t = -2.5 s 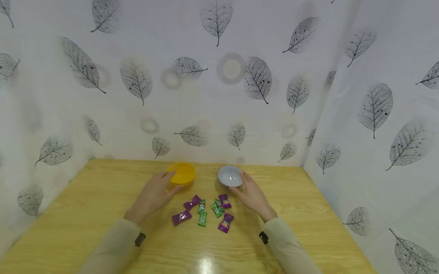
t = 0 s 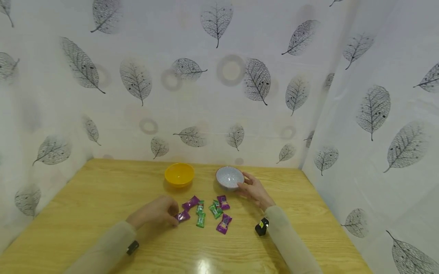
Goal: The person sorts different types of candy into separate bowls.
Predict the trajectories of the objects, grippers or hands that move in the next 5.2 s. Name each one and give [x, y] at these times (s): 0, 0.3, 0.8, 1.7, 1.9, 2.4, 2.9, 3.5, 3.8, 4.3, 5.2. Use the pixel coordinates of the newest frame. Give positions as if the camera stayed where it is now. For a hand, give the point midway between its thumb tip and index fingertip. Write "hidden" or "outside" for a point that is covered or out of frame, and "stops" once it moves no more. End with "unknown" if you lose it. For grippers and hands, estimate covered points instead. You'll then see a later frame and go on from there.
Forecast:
purple wrapped candy: [182, 217] [182, 217] [182, 217] [182, 220] [182, 220] [181, 220] [184, 216] [196, 200] [202, 192] [211, 183] [225, 176]
left hand: [178, 221] [177, 219] [179, 221] [179, 220] [179, 219] [179, 219] [181, 217] [193, 202] [200, 194] [210, 186] [223, 177]

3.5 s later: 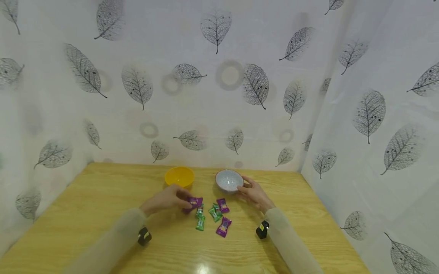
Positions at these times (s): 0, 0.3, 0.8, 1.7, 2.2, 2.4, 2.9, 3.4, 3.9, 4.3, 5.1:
purple wrapped candy: [195, 202] [202, 194] [211, 186] [224, 179] [225, 178] [226, 186] stops
left hand: [193, 204] [200, 197] [210, 188] [223, 180] [224, 179] [226, 179] [222, 178] [215, 181] [207, 187] [200, 193] [187, 203]

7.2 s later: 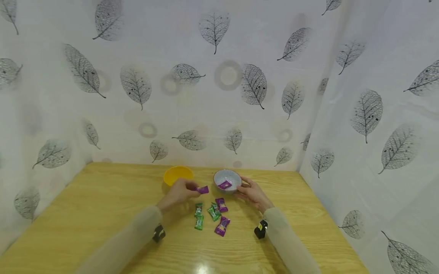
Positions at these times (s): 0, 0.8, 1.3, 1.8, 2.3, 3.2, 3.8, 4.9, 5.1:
purple wrapped candy: [202, 190] [214, 178] [224, 175] [228, 187] stops
left hand: [200, 192] [213, 179] [221, 175] [227, 180] [222, 179] [222, 217] [223, 228] [217, 227] [217, 226]

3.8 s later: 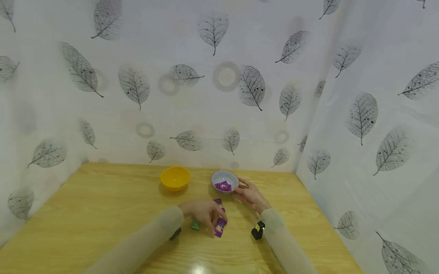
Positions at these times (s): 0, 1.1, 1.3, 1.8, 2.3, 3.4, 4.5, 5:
purple wrapped candy: [219, 227] [215, 225] [217, 223] [219, 211] [224, 191] [224, 179] [222, 184] [222, 184]
left hand: [221, 228] [214, 228] [215, 226] [217, 215] [221, 196] [223, 180] [218, 185] [221, 203]

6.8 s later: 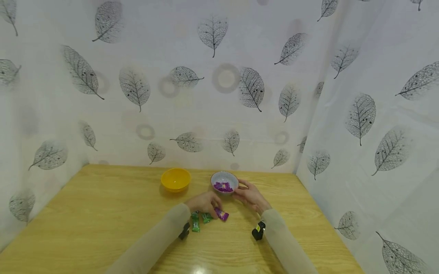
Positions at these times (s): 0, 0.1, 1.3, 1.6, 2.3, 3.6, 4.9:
purple wrapped candy: [222, 214] [221, 214] [223, 187] [223, 181] stops
left hand: [220, 215] [219, 216] [221, 191] [220, 183] [219, 180] [184, 177] [172, 181]
right hand: [236, 186] [236, 186] [236, 186] [236, 185] [235, 185] [233, 186] [212, 211]

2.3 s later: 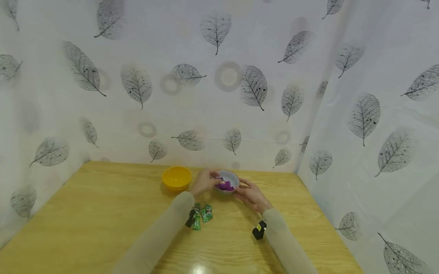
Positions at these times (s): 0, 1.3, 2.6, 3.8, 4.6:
green wrapped candy: [209, 211] [209, 211] [209, 211] [211, 209] [198, 196]
left hand: [220, 179] [186, 175] [173, 179] stops
right hand: [237, 184] [234, 186] [213, 210] [209, 206] [201, 194]

